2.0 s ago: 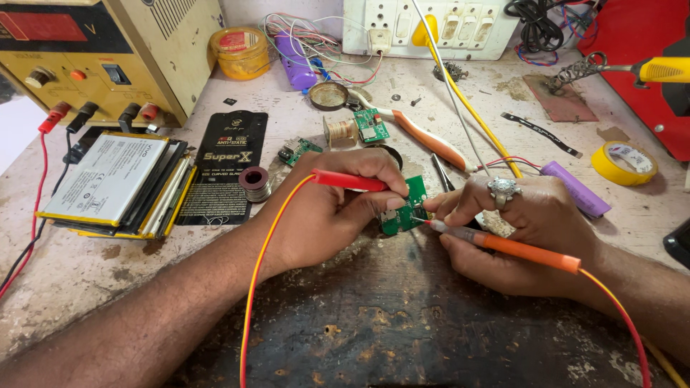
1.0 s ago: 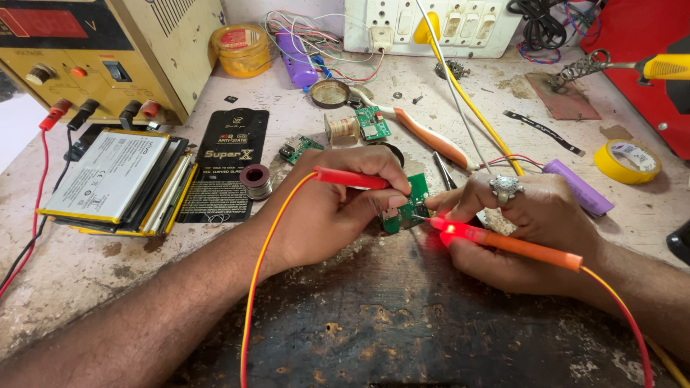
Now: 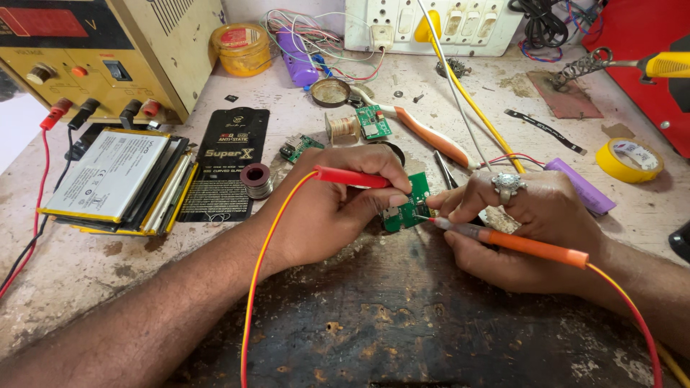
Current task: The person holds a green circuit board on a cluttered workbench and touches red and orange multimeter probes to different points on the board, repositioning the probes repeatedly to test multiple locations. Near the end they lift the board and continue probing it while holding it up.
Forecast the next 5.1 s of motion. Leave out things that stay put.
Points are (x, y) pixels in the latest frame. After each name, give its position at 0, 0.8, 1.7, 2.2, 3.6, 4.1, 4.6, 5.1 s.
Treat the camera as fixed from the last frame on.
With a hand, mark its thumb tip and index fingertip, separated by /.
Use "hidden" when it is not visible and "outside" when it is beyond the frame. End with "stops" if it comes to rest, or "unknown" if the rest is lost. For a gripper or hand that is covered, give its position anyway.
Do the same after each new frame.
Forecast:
red test probe: (354, 178) (354, 179) (352, 180) (352, 180) (342, 183) stops
orange test probe: (513, 242) (526, 231) (517, 229) (518, 229) (500, 234) (499, 233) (500, 230) (507, 229)
right hand: (455, 243)/(466, 219) (460, 233)/(473, 215) (459, 233)/(465, 218) (458, 230)/(468, 218) (446, 240)/(459, 224) (446, 240)/(458, 223) (446, 234)/(451, 214) (449, 232)/(453, 216)

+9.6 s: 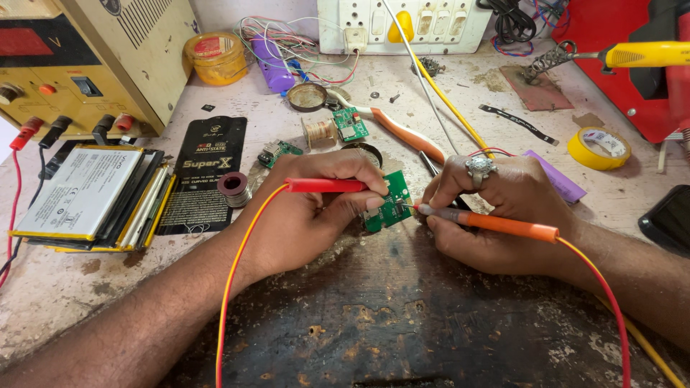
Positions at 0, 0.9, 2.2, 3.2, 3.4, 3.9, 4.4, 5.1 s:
green circuit board: (388, 204) (388, 204) (386, 204) (388, 205) (390, 205) (400, 193) (365, 139) (369, 168)
red test probe: (327, 185) (327, 186) (326, 187) (330, 190) (334, 192) (314, 164) (285, 135) (295, 172)
orange test probe: (488, 222) (488, 222) (486, 222) (491, 208) (462, 217) (475, 212) (472, 151) (474, 192)
left hand: (373, 200)/(377, 193) (371, 200)/(376, 193) (373, 200)/(376, 194) (367, 205)/(378, 195) (365, 208)/(379, 195) (377, 166)/(368, 179) (327, 120)/(339, 112) (357, 173)/(365, 131)
right hand: (436, 229)/(439, 210) (435, 229)/(438, 209) (433, 229)/(436, 211) (424, 204)/(427, 176) (409, 247)/(418, 192) (415, 219)/(428, 194) (404, 148)/(417, 131) (401, 187)/(408, 171)

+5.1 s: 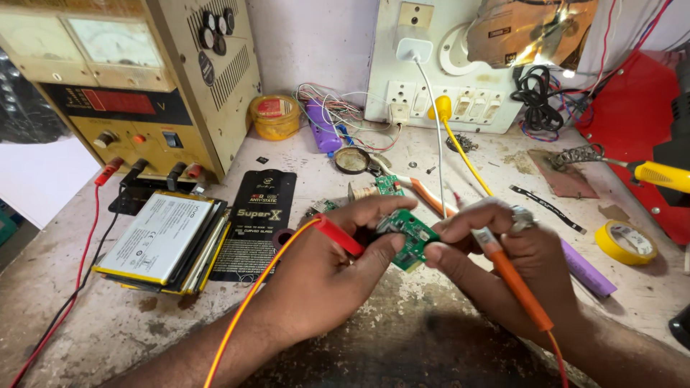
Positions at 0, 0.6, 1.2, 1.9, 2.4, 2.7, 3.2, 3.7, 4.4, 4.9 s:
green circuit board: (408, 238) (408, 240) (409, 248) (415, 274) (413, 282) (406, 279) (401, 275) stops
red test probe: (340, 236) (342, 242) (354, 284) (322, 227) (336, 246) (307, 265) (316, 250) (332, 238) (335, 240) (339, 243)
orange test probe: (509, 274) (506, 276) (501, 280) (479, 253) (459, 291) (452, 287) (451, 287) (451, 285) (450, 283) (451, 309)
left hand: (399, 245)/(409, 205) (407, 249)/(413, 215) (401, 265)/(417, 235) (377, 211)/(370, 223) (402, 225)/(381, 241) (382, 237)/(371, 264) (382, 269)/(364, 268) (376, 263)/(383, 247) (374, 262)/(359, 251) (374, 266)/(361, 251)
right hand: (434, 257)/(443, 243) (434, 260)/(449, 246) (436, 257)/(447, 245) (424, 264)/(435, 242) (418, 315)/(413, 267) (410, 323)/(434, 273) (408, 314)/(416, 265) (405, 307)/(409, 266) (403, 304)/(408, 258) (401, 312)/(394, 264)

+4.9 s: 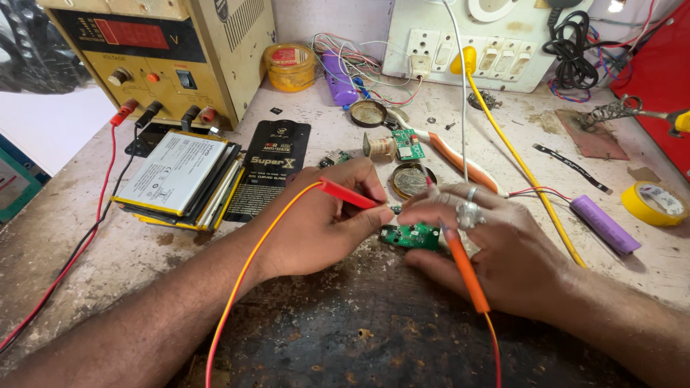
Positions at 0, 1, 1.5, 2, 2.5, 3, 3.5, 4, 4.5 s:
orange test probe: (463, 263) (485, 174) (456, 184) (454, 186) (455, 187) (466, 197) (471, 193) stops
right hand: (410, 265)/(406, 217) (448, 199)/(434, 190) (432, 215)/(420, 206) (428, 217)/(417, 208) (430, 219)/(416, 212) (437, 225)/(422, 210) (444, 226)/(430, 216) stops

